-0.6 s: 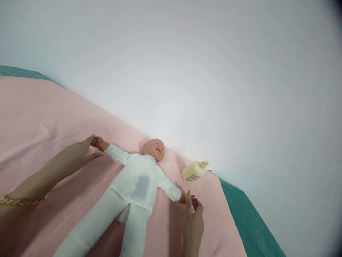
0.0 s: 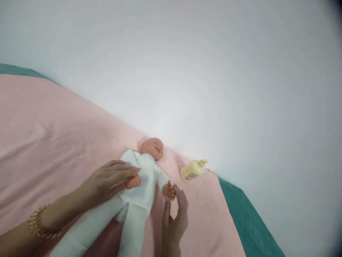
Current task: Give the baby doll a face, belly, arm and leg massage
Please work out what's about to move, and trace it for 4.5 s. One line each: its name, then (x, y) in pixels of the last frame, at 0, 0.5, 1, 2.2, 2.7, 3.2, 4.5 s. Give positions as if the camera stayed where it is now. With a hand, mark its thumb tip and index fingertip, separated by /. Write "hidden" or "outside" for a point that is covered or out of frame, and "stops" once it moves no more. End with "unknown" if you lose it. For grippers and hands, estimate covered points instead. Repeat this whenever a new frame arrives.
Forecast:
left hand: (128, 178)/(137, 173) (130, 182)/(141, 182) (131, 183)/(142, 184) unknown
right hand: (169, 199)/(174, 190) (147, 201)/(140, 194) (146, 200)/(139, 195) unknown

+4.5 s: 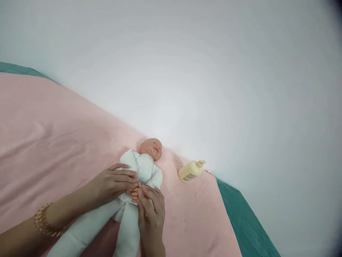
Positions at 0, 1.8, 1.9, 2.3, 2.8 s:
left hand: (129, 183)/(138, 186) (97, 142)/(95, 143) (100, 142)/(98, 137) (119, 165)/(124, 158) (127, 181)/(138, 184)

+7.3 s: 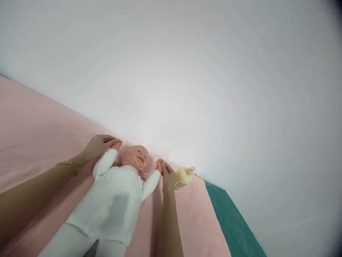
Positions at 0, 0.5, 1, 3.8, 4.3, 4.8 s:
left hand: (119, 140)/(118, 143) (119, 144)/(117, 149) (120, 138)/(117, 136) (124, 140)/(120, 135) (125, 147)/(124, 149) (125, 144)/(122, 144)
right hand: (163, 162)/(161, 161) (155, 165)/(153, 165) (166, 164)/(166, 161) (169, 161)/(166, 159) unknown

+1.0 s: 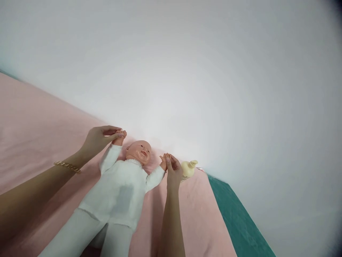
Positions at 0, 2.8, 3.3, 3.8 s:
left hand: (123, 134)/(120, 131) (127, 135)/(124, 131) (128, 142)/(128, 144) (128, 139)/(126, 139)

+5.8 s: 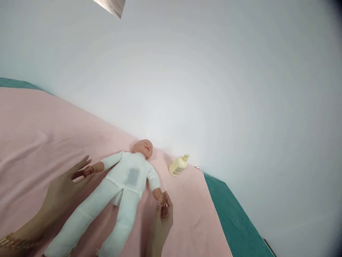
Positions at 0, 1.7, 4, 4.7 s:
right hand: (161, 198)/(165, 193) (155, 152)/(152, 152) (158, 205)/(165, 196) (170, 156)/(169, 155)

